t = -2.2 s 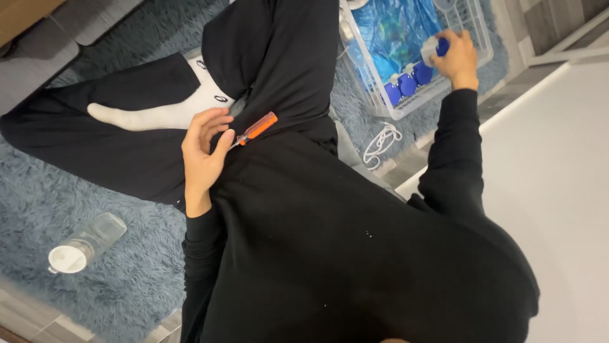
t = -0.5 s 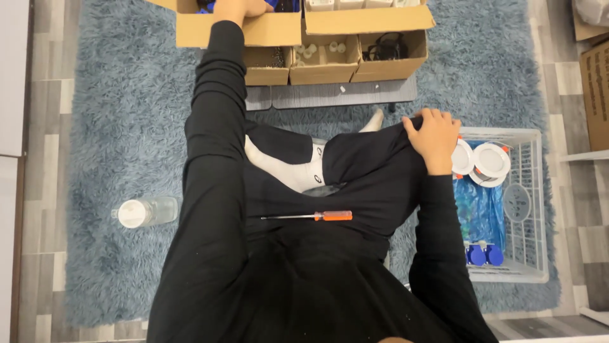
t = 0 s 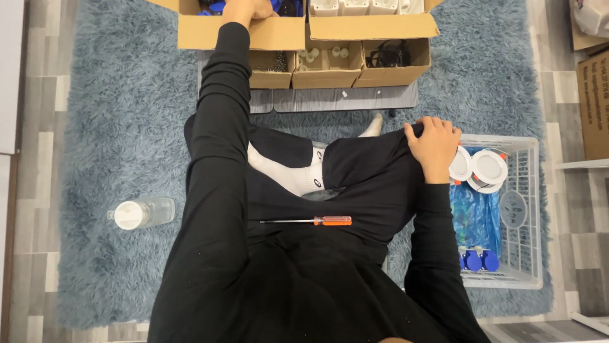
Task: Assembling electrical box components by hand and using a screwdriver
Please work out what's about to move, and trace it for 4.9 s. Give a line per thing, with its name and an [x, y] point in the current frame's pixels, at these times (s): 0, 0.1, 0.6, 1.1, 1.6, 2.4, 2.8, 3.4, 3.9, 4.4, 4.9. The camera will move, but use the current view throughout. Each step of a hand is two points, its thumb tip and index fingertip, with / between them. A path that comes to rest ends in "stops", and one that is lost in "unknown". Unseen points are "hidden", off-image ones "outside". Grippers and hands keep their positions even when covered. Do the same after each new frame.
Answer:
blue flip-lid socket with black back: hidden hidden [251, 12] [307, 114] [308, 115] [308, 110] [306, 109] [307, 113] stops
thin black rubber gasket: hidden hidden hidden hidden hidden hidden [382, 62] [363, 73] [319, 112] [315, 120] [312, 115]
right hand: [405, 124]/[419, 123] [406, 124]/[420, 124] [412, 122]/[416, 120] [377, 90]/[380, 85] [379, 60]/[388, 67] [384, 64]/[382, 57] [393, 62]/[388, 46] [373, 76]/[373, 69] [330, 114]/[329, 108] [324, 124]/[326, 118] [319, 116]/[321, 113]

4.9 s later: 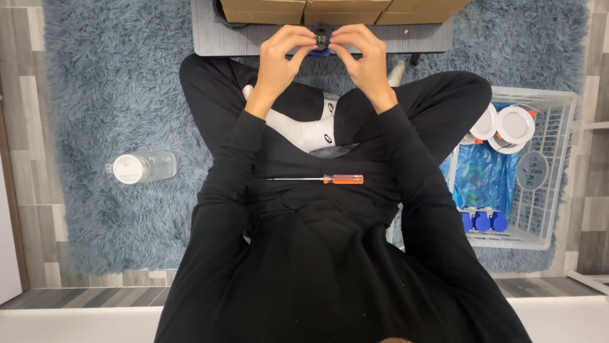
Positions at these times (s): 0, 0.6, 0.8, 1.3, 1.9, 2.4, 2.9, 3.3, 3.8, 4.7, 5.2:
blue flip-lid socket with black back: [322, 42] [320, 41] [320, 40] [322, 38] [319, 43] [319, 43] [321, 49] [325, 57] [323, 62] [298, 56] [291, 53]
thin black rubber gasket: [322, 46] [320, 44] [320, 42] [322, 40] [319, 45] [319, 44] [321, 51] [325, 58] [323, 65] [298, 59] [291, 55]
left hand: [314, 46]/[314, 44] [312, 48]/[312, 45] [311, 49]/[312, 46] [311, 50]/[311, 51] [322, 59]/[309, 29] [324, 60]/[309, 30] [320, 68]/[308, 34] [325, 78]/[312, 37] [322, 85]/[313, 46] [278, 49]/[280, 60] [272, 53]/[270, 57]
right hand: [330, 48]/[332, 42] [329, 47]/[330, 42] [330, 48]/[330, 45] [332, 50]/[331, 50] [333, 54]/[332, 53] [333, 55]/[332, 54] [346, 48]/[344, 38] [341, 49]/[339, 43] [335, 58]/[339, 50] outside outside

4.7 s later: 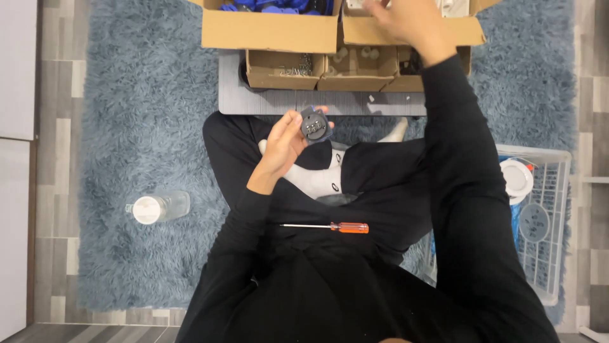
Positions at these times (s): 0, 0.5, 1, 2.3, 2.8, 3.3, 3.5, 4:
blue flip-lid socket with black back: [315, 125] [309, 122] [307, 136] [339, 150] [338, 146] stops
thin black rubber gasket: [315, 127] [309, 124] [307, 138] hidden hidden hidden hidden hidden
white plastic socket housing: hidden [356, 9] [410, 66] [343, 154] [336, 147] stops
left hand: [298, 118]/[299, 127] [293, 122]/[290, 125] [295, 145]/[294, 125] [350, 167]/[347, 144] [281, 328]/outside [296, 327]/outside [304, 312]/[293, 331] unknown
right hand: [369, 1]/[383, 7] [360, 10]/[358, 5] [445, 58]/[427, 30] [337, 167]/[351, 128] [332, 162]/[348, 126] stops

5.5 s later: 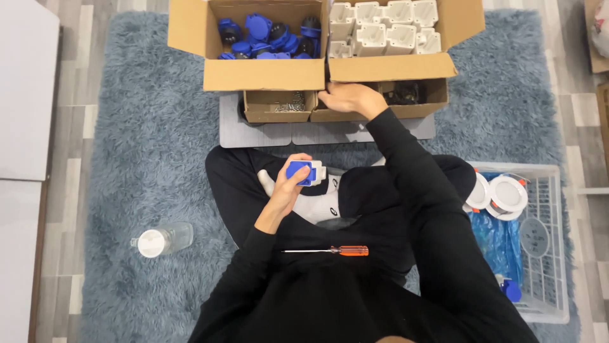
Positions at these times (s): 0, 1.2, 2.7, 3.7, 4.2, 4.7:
orange-handled screwdriver: [335, 250] [335, 250] [335, 250] [350, 212] [349, 106] [327, 102]
blue flip-lid socket with black back: [301, 172] [298, 170] [324, 161] [330, 135] [331, 134] [335, 130]
white plastic socket housing: [314, 172] [310, 170] [332, 164] [332, 140] stops
small white cable gland: hidden [324, 171] [341, 169] [345, 134] hidden hidden
left hand: [311, 167]/[311, 157] [305, 161]/[308, 154] [340, 167]/[333, 149] [342, 152]/[330, 122] [341, 150]/[325, 123] [337, 147]/[318, 123]
right hand: [318, 93]/[332, 94] [325, 179]/[322, 167] [347, 183]/[343, 206] [367, 219]/[364, 211] [375, 114]/[388, 102] [337, 104]/[343, 94]

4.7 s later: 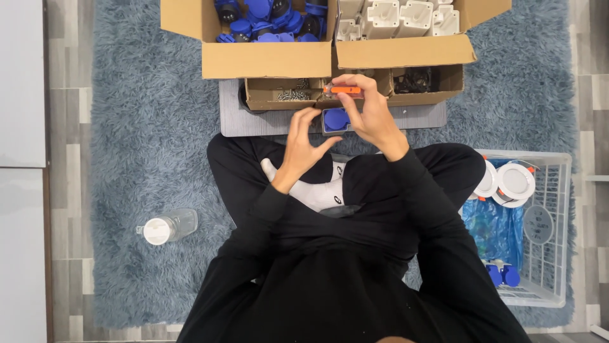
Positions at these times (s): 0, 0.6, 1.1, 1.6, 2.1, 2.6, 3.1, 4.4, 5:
orange-handled screwdriver: [329, 91] [345, 87] [362, 87] [374, 86] [373, 91] [387, 92] [406, 69] [363, 73] [356, 85]
small metal screw: hidden hidden hidden [287, 86] [286, 94] [309, 112] [349, 106] [345, 113] hidden
left hand: [340, 136]/[320, 110] [297, 90]/[284, 77] [294, 88]/[291, 82] [283, 88]/[287, 85] [281, 95]/[284, 90] [306, 118]/[307, 112] [342, 129]/[334, 110] [344, 133]/[337, 114] [344, 134]/[337, 114]
right hand: [340, 91]/[348, 79] [366, 86]/[374, 77] [394, 84]/[400, 76] [416, 82]/[420, 74] [412, 87]/[419, 78] [407, 91]/[436, 60] [424, 59]/[465, 24] [351, 68]/[360, 27] [366, 86]/[347, 43]

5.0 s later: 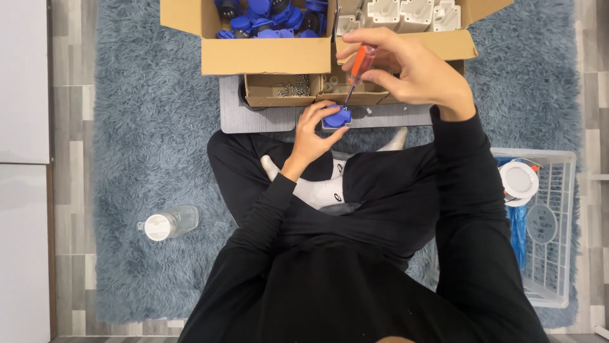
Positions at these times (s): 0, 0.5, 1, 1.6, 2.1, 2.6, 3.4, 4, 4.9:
right hand: [366, 79]/[347, 36] [332, 66]/[342, 30] [339, 71]/[335, 33] [350, 82]/[335, 34] [352, 80]/[331, 41] [334, 68]/[337, 32] [342, 62]/[343, 32] [342, 65]/[351, 38] [350, 71]/[368, 32]

